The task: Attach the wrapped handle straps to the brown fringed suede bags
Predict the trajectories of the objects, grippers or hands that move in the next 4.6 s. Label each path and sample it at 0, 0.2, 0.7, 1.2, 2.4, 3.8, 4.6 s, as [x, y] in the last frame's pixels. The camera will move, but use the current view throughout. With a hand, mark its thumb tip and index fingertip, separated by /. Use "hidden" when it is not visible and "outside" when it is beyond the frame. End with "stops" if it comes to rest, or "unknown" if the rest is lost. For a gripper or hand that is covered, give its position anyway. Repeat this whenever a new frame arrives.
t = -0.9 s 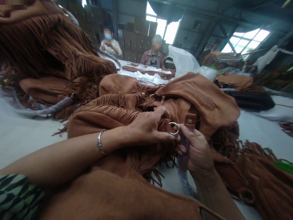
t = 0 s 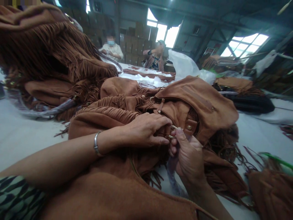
brown fringed suede bag: [114, 171] [114, 172] [115, 175] [115, 177] [119, 178] [120, 177] [120, 174]
plastic-wrapped handle strap: [173, 173] [181, 173] [171, 172] [174, 171] [187, 169] [174, 168] [169, 165]
left hand: [169, 142]/[172, 128] [166, 143]/[171, 133] [165, 139]/[169, 130] [165, 141]/[168, 130] [169, 141]/[165, 130] [163, 142]/[165, 135] [162, 142]/[167, 130]
right hand: [176, 128]/[173, 134] [177, 127]/[173, 137] [176, 127]/[171, 134] [172, 128]/[170, 135] [174, 133]/[172, 140] [160, 146]/[163, 159] [163, 146]/[167, 155]

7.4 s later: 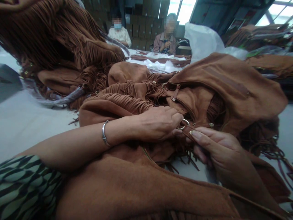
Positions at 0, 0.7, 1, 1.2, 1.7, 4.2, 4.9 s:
brown fringed suede bag: [128, 165] [128, 163] [128, 166] [128, 166] [124, 163] [117, 165] [117, 171]
plastic-wrapped handle strap: [211, 171] [210, 170] [208, 170] [208, 169] [209, 163] [193, 98] [191, 96]
left hand: [181, 132]/[176, 124] [180, 142]/[174, 134] [184, 156]/[176, 138] [188, 153]/[176, 134] [184, 150]/[177, 136] [194, 127]/[189, 141] unknown
right hand: [190, 130]/[188, 142] [188, 134]/[189, 144] [187, 134]/[196, 145] [189, 131]/[191, 143] [184, 131]/[186, 146] [191, 83]/[189, 86] [175, 141]/[162, 137]

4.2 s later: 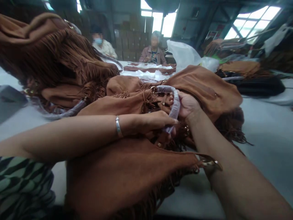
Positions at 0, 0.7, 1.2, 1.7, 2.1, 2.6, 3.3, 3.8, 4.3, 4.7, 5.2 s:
brown fringed suede bag: [124, 159] [125, 160] [127, 162] [127, 164] [131, 167] [121, 164] [117, 149] [116, 154] [106, 161] [108, 160] [108, 160]
plastic-wrapped handle strap: [175, 103] [171, 102] [183, 113] [185, 113] [189, 117] [177, 112] [163, 104] [162, 105] [155, 105] [155, 111] [154, 110]
right hand: [174, 91]/[172, 94] [164, 134]/[155, 133] [201, 110]/[197, 114] [207, 118]/[201, 122] [208, 122]/[201, 127] [193, 119]/[190, 129] [169, 115]/[168, 121] [164, 121]/[161, 121] [163, 123]/[165, 125] [163, 128]/[163, 128] [160, 128]/[162, 126]

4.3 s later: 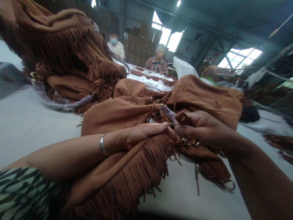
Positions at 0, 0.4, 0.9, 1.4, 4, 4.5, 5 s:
right hand: [176, 131]/[175, 133] [173, 135]/[171, 135] [171, 135]/[171, 133] [170, 133]/[169, 134] unknown

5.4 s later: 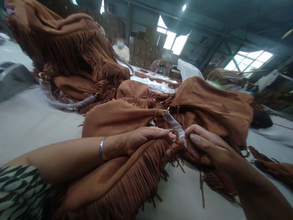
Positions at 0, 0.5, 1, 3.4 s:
brown fringed suede bag: [119, 159] [119, 157] [118, 162] [119, 165]
plastic-wrapped handle strap: [177, 126] [174, 125] [174, 121] hidden
left hand: [169, 131]/[181, 142] [166, 131]/[175, 144] [169, 142]/[172, 148] [170, 143]/[169, 153]
right hand: [188, 134]/[185, 142] [186, 130]/[179, 131] [180, 133]/[179, 132] unknown

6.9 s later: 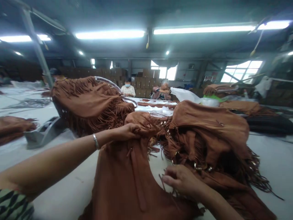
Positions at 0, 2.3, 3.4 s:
plastic-wrapped handle strap: hidden [155, 114] [162, 107]
right hand: [163, 174]/[170, 179] [157, 119]/[158, 117] [164, 112]/[165, 116]

